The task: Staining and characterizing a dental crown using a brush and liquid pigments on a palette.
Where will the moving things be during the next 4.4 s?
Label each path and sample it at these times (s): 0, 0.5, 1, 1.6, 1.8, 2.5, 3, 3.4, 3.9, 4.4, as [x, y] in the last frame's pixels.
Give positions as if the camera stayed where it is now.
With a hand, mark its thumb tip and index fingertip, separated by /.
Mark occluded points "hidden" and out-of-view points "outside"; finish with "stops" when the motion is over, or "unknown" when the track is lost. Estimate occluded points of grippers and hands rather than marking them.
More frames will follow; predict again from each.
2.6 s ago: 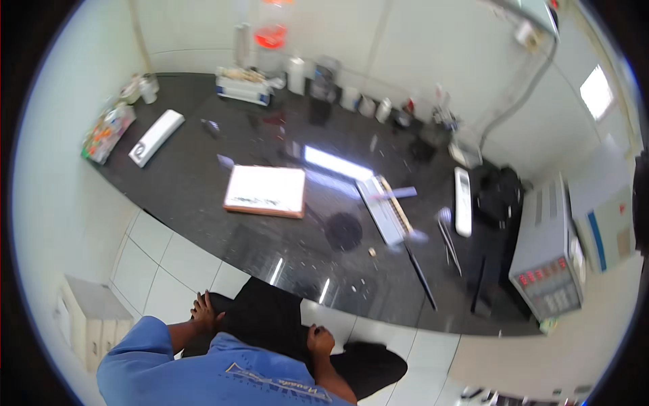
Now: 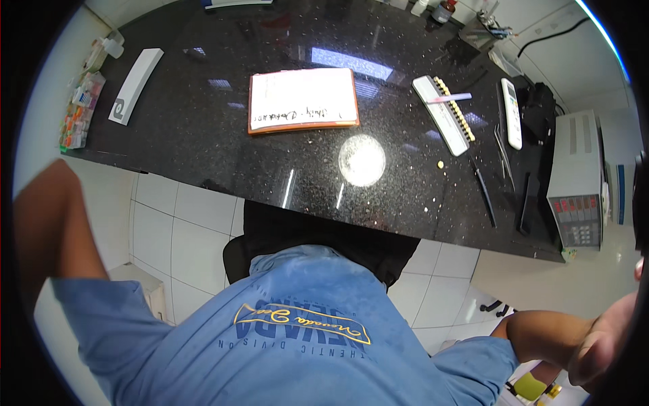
orange palette lid with paper label: [303, 100] [303, 100] [303, 100] [302, 105] [320, 114] [307, 79] [266, 77] stops

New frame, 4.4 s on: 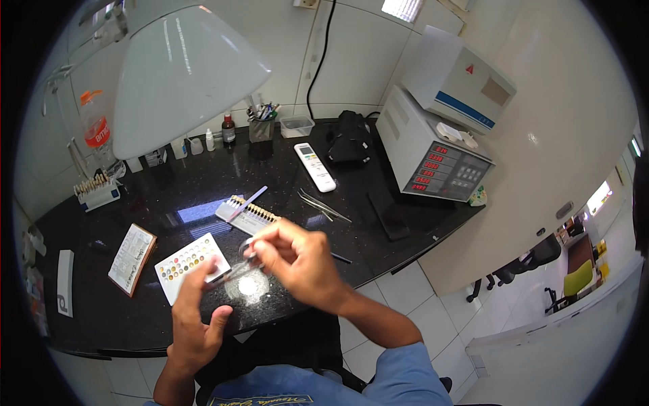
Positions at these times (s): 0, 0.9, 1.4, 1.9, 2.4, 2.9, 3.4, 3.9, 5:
metal locking forceps: [235, 268] [281, 322] [340, 274] [331, 266] [291, 269] [289, 269] [269, 310] [267, 314] [270, 304]
dental crown: [259, 258] [259, 258] [259, 258] [251, 271] [240, 287] [225, 298] [214, 306] [215, 308] [221, 309]
left hand: [232, 303]/[212, 264] [231, 341]/[232, 349] [253, 267]/[252, 257] [258, 265]/[258, 259] [239, 290]/[241, 281] [224, 300]/[224, 292] [213, 310]/[214, 300] [212, 313]/[217, 302] [223, 317]/[221, 303]
right hand: [261, 246]/[258, 244] [305, 320]/[297, 310] [331, 304]/[335, 287] [329, 295]/[330, 275] [310, 284]/[314, 269] [310, 286]/[309, 273] [282, 340]/[269, 312] [279, 339]/[264, 310] [279, 320]/[267, 294]

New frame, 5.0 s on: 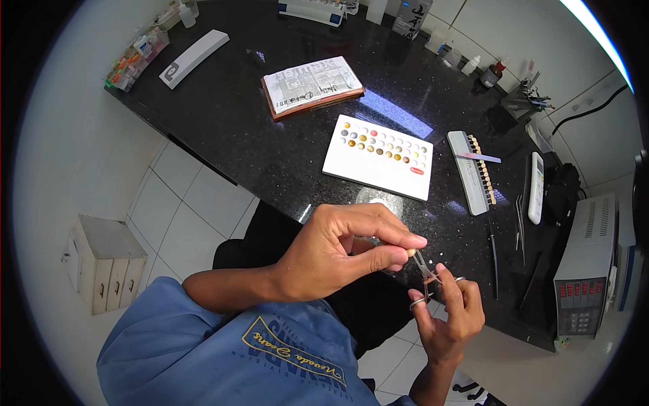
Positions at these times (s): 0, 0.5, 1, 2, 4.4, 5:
metal locking forceps: [428, 276] [425, 272] [425, 275] [382, 269] [349, 273] [344, 273]
dental crown: [411, 252] [417, 239] [415, 248] [383, 235] [345, 265] [342, 265]
dark fine-tipped brush: [494, 260] [494, 260] [494, 260] [494, 260] [526, 244] [474, 210]
left hand: [400, 260]/[417, 246] [409, 244]/[419, 226] [407, 256]/[412, 241] [382, 269]/[392, 256] [348, 279]/[356, 269] [344, 278]/[354, 268]
right hand: [414, 294]/[442, 268] [402, 290]/[432, 265] [405, 290]/[439, 267] [506, 259]/[514, 248] [566, 225]/[531, 217] [459, 199]/[462, 193]

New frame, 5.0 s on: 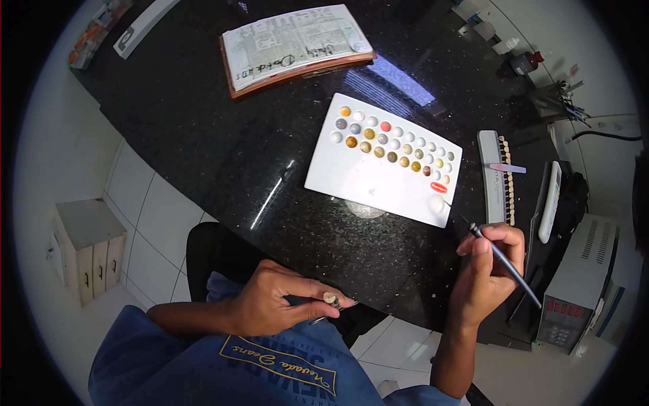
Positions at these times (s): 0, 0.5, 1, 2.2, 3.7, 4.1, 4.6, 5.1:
metal locking forceps: [333, 308] [328, 304] [329, 305] [460, 312] [363, 320] [354, 307] [355, 306] [343, 302]
dental crown: [330, 297] [322, 295] [323, 295] [477, 271] [363, 297] [359, 285] [359, 287] [345, 283]
dark fine-tipped brush: [502, 260] [520, 191] [539, 189] [495, 239] [453, 323] [414, 317] [412, 320] [419, 305]
thin lilac strip: [507, 167] [499, 166] [521, 149] [523, 163] stops
gray tooth shade guide holder: [496, 181] [496, 181] [496, 181] [463, 235] [465, 259] stops
single tooth shade tab: hidden hidden hidden [477, 223] [409, 324] [367, 307] [364, 308] [380, 285]
left hand: [332, 314]/[344, 302] [332, 310]/[340, 301] [331, 309]/[339, 302] [471, 300]/[467, 304] [360, 324]/[369, 312] [355, 311]/[356, 299] [356, 312]/[355, 301] [342, 308]/[347, 296]
right hand: [487, 241]/[490, 228] [519, 174]/[519, 157] [533, 165]/[542, 157] [486, 223]/[489, 219] [418, 313]/[434, 303] [373, 298]/[385, 291] [371, 300]/[386, 296] [395, 278]/[409, 269]

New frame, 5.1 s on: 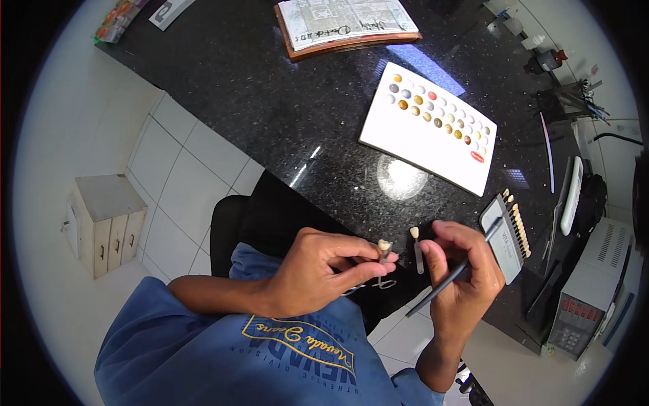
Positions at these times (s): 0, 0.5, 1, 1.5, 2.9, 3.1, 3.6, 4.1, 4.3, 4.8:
metal locking forceps: [381, 266] [369, 268] [364, 271] [365, 271] [365, 273] [360, 277] [352, 277] stops
dental crown: [384, 246] [375, 256] [373, 258] [374, 258] [381, 251] [376, 257] [368, 264] [372, 263] [372, 260] [378, 258]
dark fine-tipped brush: [453, 274] [545, 222] [532, 218] [532, 217] [449, 306] [544, 281] [541, 216] [546, 226] [548, 230] [444, 306]
left hand: [380, 272]/[386, 260] [376, 272]/[380, 262] [378, 273]/[382, 261] [378, 273]/[382, 262] [379, 268]/[386, 257] [377, 271]/[383, 259] [369, 269]/[378, 257] stops
right hand: [435, 241]/[449, 233] [520, 191]/[521, 184] [510, 188]/[512, 192] [512, 188]/[512, 191] [417, 292]/[431, 282] [538, 261]/[541, 247] [517, 190]/[519, 191] unknown

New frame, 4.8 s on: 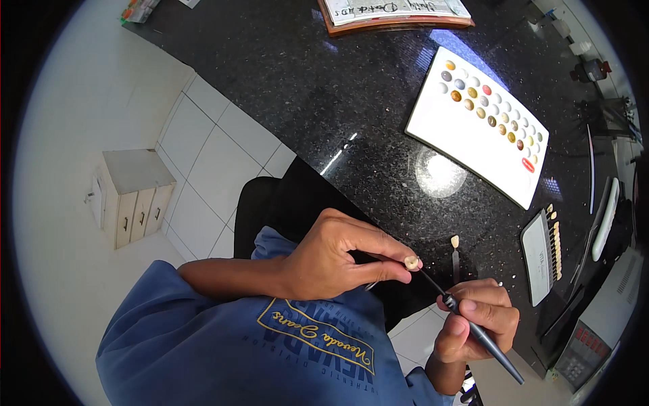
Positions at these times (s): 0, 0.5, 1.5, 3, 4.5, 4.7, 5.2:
metal locking forceps: [379, 281] [378, 282] [379, 283] [382, 279] [409, 261] stops
dental crown: [412, 263] [411, 262] [410, 261] [406, 257] [418, 238] stops
dark fine-tipped brush: [474, 328] [472, 327] [468, 330] [500, 334] [512, 320] [479, 315] [472, 316]
right hand: [449, 314]/[469, 302] [441, 311]/[459, 303] [434, 311]/[454, 304] [476, 324]/[500, 311] [510, 318]/[521, 294] [463, 309]/[481, 290] [440, 300]/[464, 287]

